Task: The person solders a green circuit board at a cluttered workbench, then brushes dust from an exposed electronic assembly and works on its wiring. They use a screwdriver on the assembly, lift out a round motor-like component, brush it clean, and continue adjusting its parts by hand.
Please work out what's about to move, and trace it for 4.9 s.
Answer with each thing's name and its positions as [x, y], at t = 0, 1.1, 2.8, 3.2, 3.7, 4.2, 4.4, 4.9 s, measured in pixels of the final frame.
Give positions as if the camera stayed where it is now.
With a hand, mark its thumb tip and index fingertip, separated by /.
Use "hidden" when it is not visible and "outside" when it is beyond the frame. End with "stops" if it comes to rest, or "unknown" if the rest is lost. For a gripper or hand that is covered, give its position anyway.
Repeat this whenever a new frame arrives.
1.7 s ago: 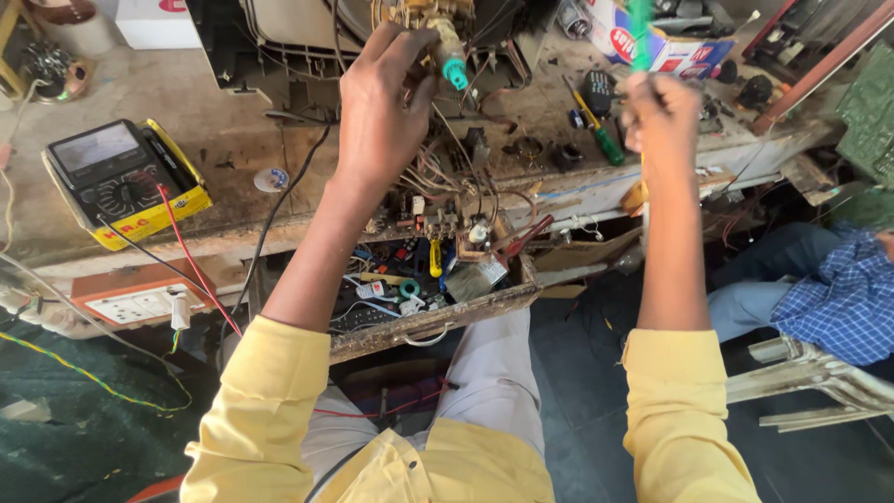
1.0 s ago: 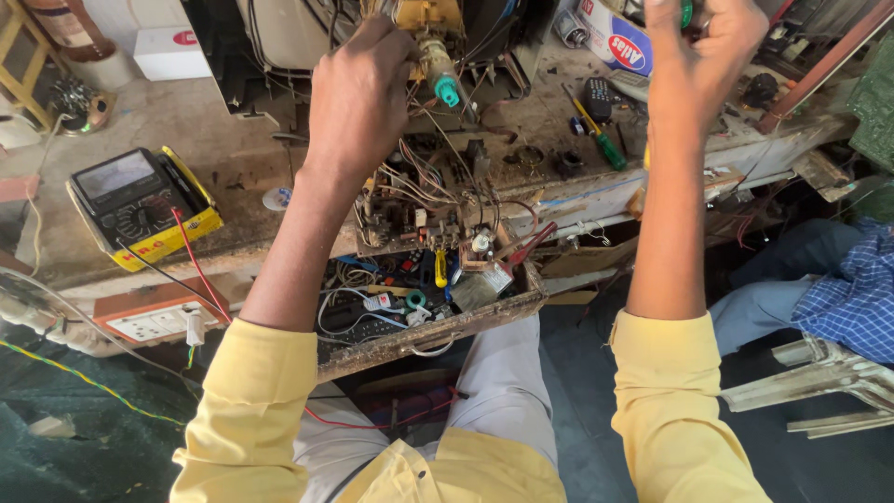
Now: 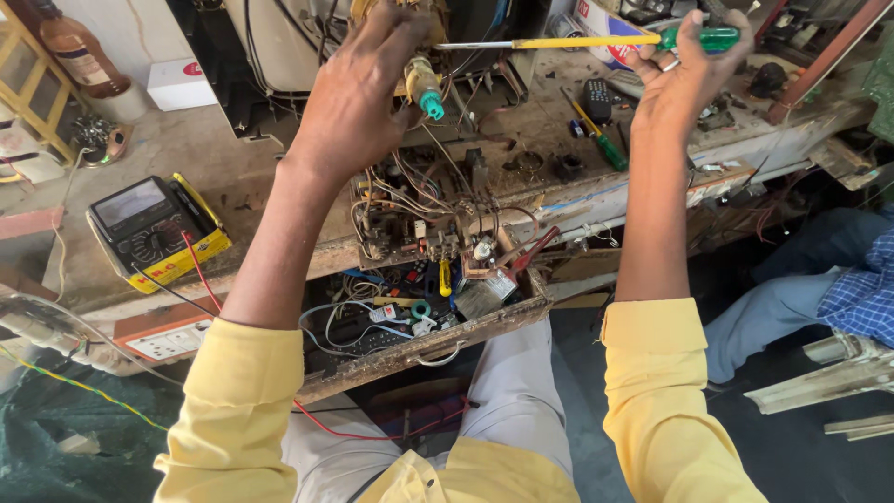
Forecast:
long yellow-shaft screwdriver with green handle: [587, 42] [566, 47] hidden [606, 121] [559, 124] stops
round yellow deflection yoke with copper coils: [412, 31] [401, 36] [396, 69] [410, 36] [410, 36] [410, 39] [408, 32] [403, 28]
left hand: [412, 104]/[424, 24] [412, 110]/[422, 25] [399, 112]/[383, 77] [387, 107]/[357, 44] [373, 105]/[327, 31] [381, 79]/[359, 44] [378, 77]/[346, 21] [386, 80]/[374, 38]
right hand: [697, 17]/[727, 11] [713, 30]/[688, 43] [793, 65]/[815, 47] [656, 140]/[656, 132] [602, 165]/[590, 148] [429, 115]/[472, 40] [401, 98]/[449, 11] [412, 80]/[442, 13]

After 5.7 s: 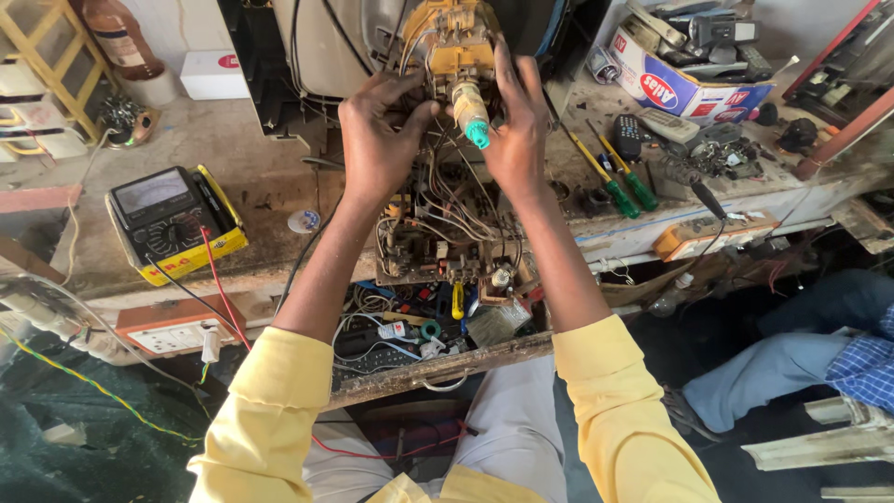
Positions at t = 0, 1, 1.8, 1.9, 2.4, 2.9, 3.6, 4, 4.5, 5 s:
round yellow deflection yoke with copper coils: [453, 45] [457, 48] [455, 43] [455, 43] [456, 43] [456, 43] [462, 47] [456, 45] [458, 48] [463, 61]
left hand: [434, 106]/[424, 71] [431, 103]/[430, 63] [436, 110]/[424, 76] [435, 107]/[424, 74] [439, 116]/[419, 72] [441, 111]/[428, 50] [430, 106]/[439, 61] [436, 111]/[427, 63] [438, 114]/[430, 67] [440, 125]/[436, 77]
right hand: [452, 108]/[502, 36] [453, 110]/[503, 55] [461, 104]/[502, 43] [458, 106]/[502, 48] [462, 110]/[504, 38] [474, 110]/[498, 57] [465, 115]/[493, 69] [484, 112]/[499, 58] [477, 118]/[500, 62] [483, 128]/[506, 71]

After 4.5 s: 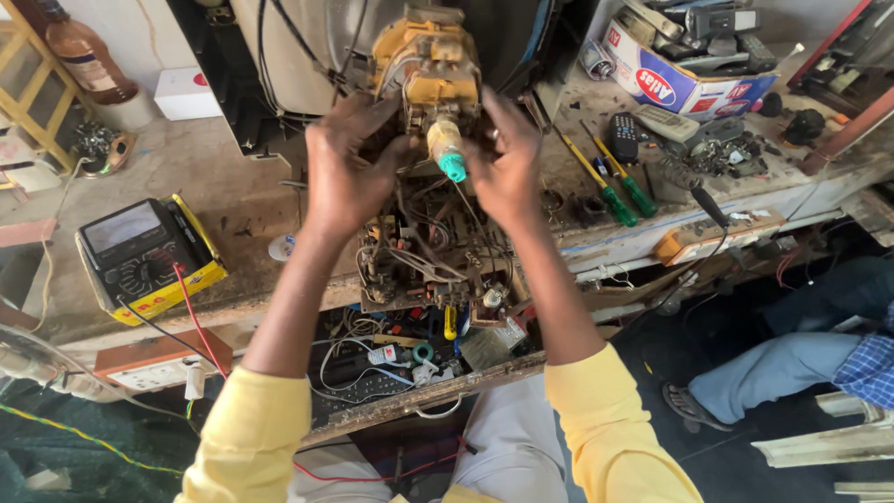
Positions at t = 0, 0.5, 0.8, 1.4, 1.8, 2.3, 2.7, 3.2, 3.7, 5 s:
round yellow deflection yoke with copper coils: [430, 70] [435, 85] [434, 88] [439, 92] [438, 107] [464, 184] [466, 278] [340, 311] [303, 318] [349, 356]
left hand: [413, 141]/[400, 93] [414, 155]/[406, 105] [416, 163]/[400, 115] [408, 157]/[408, 112] [427, 178]/[407, 131] [439, 263]/[427, 212] [428, 348]/[416, 316] [360, 372]/[323, 358] [314, 380]/[315, 355] [283, 371]/[322, 333]
right hand: [458, 138]/[478, 81] [464, 151]/[484, 92] [463, 150]/[482, 91] [462, 157]/[490, 104] [480, 164]/[497, 105] [505, 244]/[524, 192] [493, 330]/[512, 296] [397, 359]/[366, 320] [313, 357]/[283, 332] [394, 392]/[374, 389]

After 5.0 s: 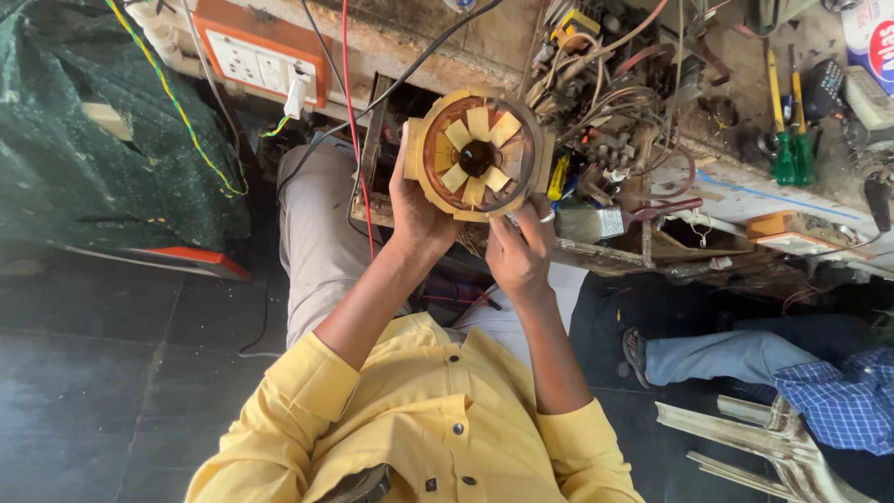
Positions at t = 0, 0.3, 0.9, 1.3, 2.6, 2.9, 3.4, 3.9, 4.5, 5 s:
round yellow deflection yoke with copper coils: [476, 155] [475, 169] [472, 187] [460, 191] [474, 182] [477, 177] [476, 162] [474, 177] [475, 174] [484, 177]
red-handled paintbrush: [617, 219] [617, 219] [633, 213] [651, 214] [610, 189] [567, 209] [391, 228] [559, 177] [483, 234] [524, 211]
left hand: [404, 133]/[457, 116] [403, 134]/[466, 123] [408, 133]/[463, 127] [404, 128]/[455, 127] [412, 119]/[470, 128] [411, 116]/[480, 125] [406, 118]/[481, 121] [416, 120]/[472, 118] [413, 120]/[484, 140] [422, 116]/[479, 140]
right hand: [496, 214]/[487, 200] [552, 212]/[551, 204] [578, 220]/[572, 203] [613, 240]/[594, 205] [609, 206]/[637, 196] [584, 189]/[605, 180] [448, 224]/[460, 218] [578, 184]/[586, 184] [491, 190]/[503, 223] [528, 206]/[537, 212]

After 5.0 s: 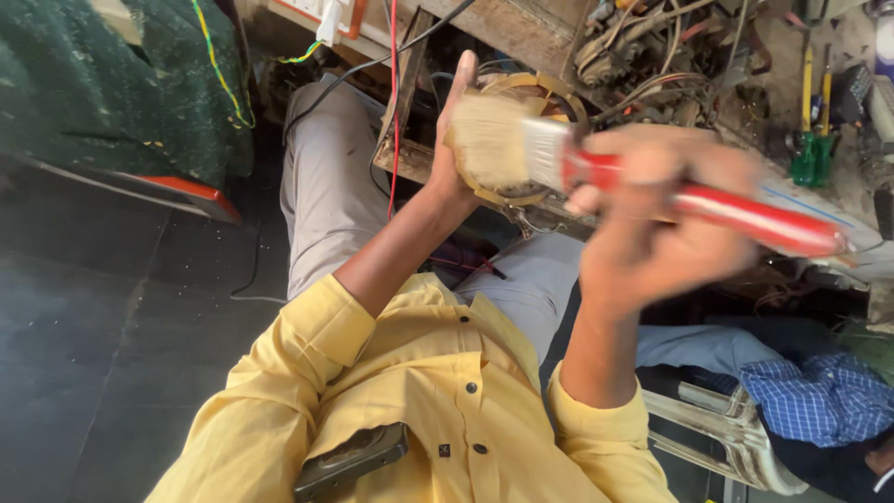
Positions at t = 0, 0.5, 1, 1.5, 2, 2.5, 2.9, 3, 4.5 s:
round yellow deflection yoke with copper coils: [520, 137] [516, 145] [519, 149] [518, 145] [514, 128] [510, 128] [508, 132] [508, 132] [418, 140]
red-handled paintbrush: [594, 168] [584, 196] [585, 188] [553, 266] [481, 206] [518, 215] [498, 238] [549, 241] [585, 213]
left hand: [464, 62]/[522, 95] [466, 62]/[516, 88] [462, 70]/[517, 88] [463, 69]/[523, 93] [451, 59]/[530, 82] [452, 64]/[519, 79] [454, 53]/[509, 77] [453, 66]/[514, 86] [382, 109]/[424, 98]
right hand: [609, 160]/[607, 169] [566, 156]/[591, 168] [581, 193]/[603, 194] [545, 243]/[551, 240] [489, 231]/[506, 207] [566, 222]/[570, 211] [523, 216]/[501, 223] [583, 255]/[560, 242] [546, 274]/[557, 240]

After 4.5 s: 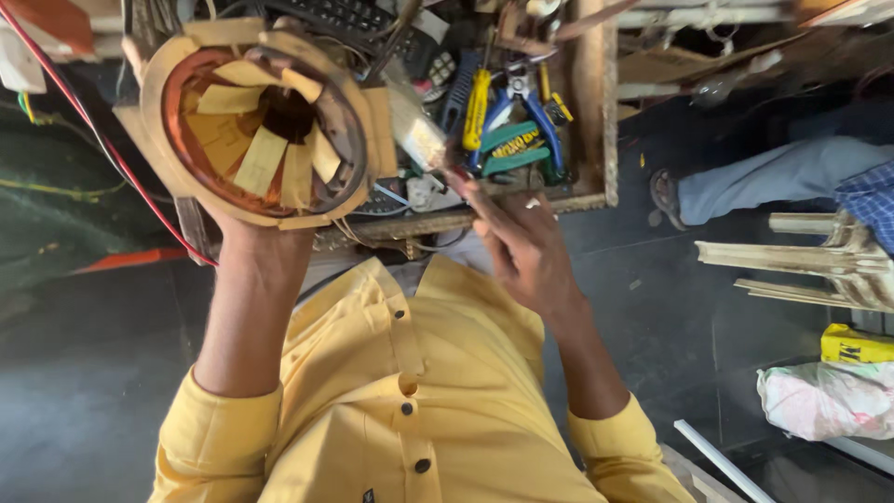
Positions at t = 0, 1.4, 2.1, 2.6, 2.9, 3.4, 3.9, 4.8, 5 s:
round yellow deflection yoke with copper coils: [258, 126] [337, 132] [354, 111] [355, 129] [359, 126] [352, 128] [350, 126] [355, 119] [360, 125]
red-handled paintbrush: [441, 165] [504, 81] stops
small screwdriver with orange-brown handle: hidden hidden hidden [577, 170] [422, 242] [413, 240] [392, 252] [462, 158] [469, 161]
left hand: [183, 116]/[232, 68] [240, 140]/[293, 89] [234, 79]/[324, 46] [216, 86]/[299, 53] [221, 86]/[294, 61] [219, 84]/[298, 63] [218, 86]/[290, 69] [234, 72]/[328, 45] [230, 72]/[343, 56]
right hand: [481, 223]/[471, 182] [582, 160]/[583, 147] [549, 155]/[557, 124] [551, 190]/[561, 170] [408, 236]/[417, 230] [391, 227]/[402, 221] [373, 240]/[372, 228] [416, 157]/[428, 134] [431, 159]/[441, 134]

